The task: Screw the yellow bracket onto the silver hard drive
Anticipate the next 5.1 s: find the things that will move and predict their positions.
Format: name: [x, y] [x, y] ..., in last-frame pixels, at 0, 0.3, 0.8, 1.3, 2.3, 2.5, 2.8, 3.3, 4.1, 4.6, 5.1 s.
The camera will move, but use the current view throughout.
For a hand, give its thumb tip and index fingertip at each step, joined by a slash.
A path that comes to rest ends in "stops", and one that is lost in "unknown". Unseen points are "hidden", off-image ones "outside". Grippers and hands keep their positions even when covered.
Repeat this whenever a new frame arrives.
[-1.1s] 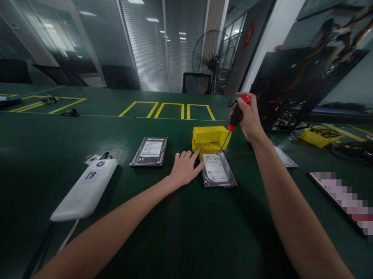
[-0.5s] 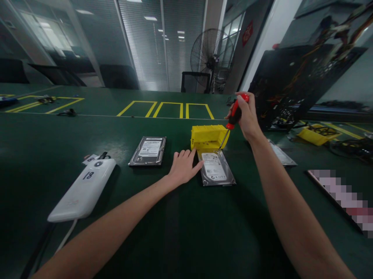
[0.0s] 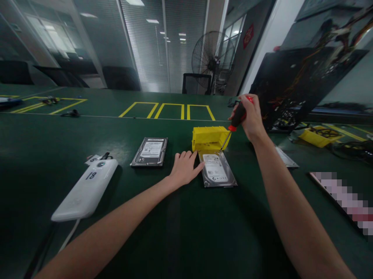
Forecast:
left hand: [205, 161]/[197, 152] [205, 161]/[197, 152] [211, 169]/[198, 150] stops

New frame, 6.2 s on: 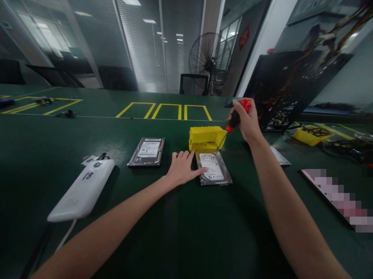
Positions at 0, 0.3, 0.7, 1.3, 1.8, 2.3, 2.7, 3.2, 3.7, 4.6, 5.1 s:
red and black screwdriver: [233, 124] [232, 123] [231, 124] [230, 124] [229, 123] [233, 123] [249, 136] [242, 164] [243, 170] [243, 170] [242, 165]
right hand: [235, 103]/[237, 103] [238, 101]/[238, 104] [234, 102]/[237, 103] [230, 106]/[238, 103] [233, 102]/[235, 105] [235, 101]/[241, 104] [248, 118]/[251, 117] [229, 147]/[230, 145] [223, 148]/[220, 148] [220, 150]/[215, 150] [229, 147]/[232, 144]

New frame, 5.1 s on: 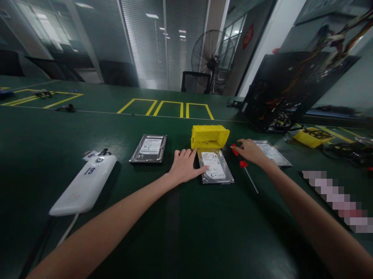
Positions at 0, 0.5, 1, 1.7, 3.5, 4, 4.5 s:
red and black screwdriver: [244, 165] [255, 116] [238, 120] [236, 123] [232, 122] [232, 123] [237, 124]
right hand: [231, 147]/[234, 144] [265, 99]/[265, 99] [246, 94]/[252, 97] [245, 98]/[244, 99] [254, 96]/[231, 105] [249, 99]/[233, 106] [257, 99]/[237, 110]

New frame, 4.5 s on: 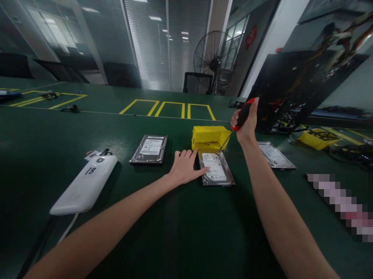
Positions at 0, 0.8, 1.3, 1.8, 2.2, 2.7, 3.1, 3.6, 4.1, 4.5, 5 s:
right hand: [259, 98]/[239, 110] [259, 95]/[235, 105] [254, 97]/[237, 104] [254, 98]/[242, 108] [257, 97]/[238, 106] [254, 98]/[235, 106] [255, 97]/[238, 104] [257, 97]/[237, 106] [257, 97]/[240, 106] [260, 96]/[240, 104] [250, 97]/[244, 101]

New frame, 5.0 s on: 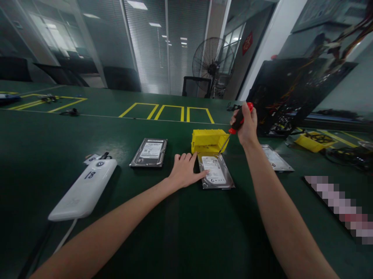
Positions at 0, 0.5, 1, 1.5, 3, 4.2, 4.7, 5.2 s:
left hand: [210, 171]/[198, 153] [210, 170]/[197, 153] [209, 171]/[197, 153] [209, 171]/[198, 154] [199, 156]/[195, 151] [207, 164]/[199, 151] stops

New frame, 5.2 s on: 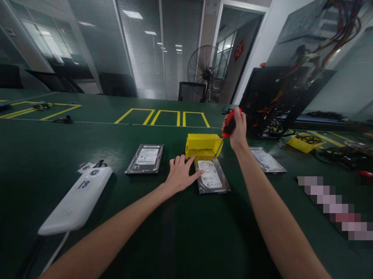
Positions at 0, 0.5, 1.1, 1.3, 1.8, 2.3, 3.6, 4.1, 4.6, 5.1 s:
right hand: [238, 110]/[234, 114] [237, 110]/[234, 116] [235, 111]/[235, 115] [243, 109]/[228, 114] [240, 110]/[228, 114] [237, 111]/[227, 113] [236, 111]/[228, 113] [226, 114]/[233, 115] stops

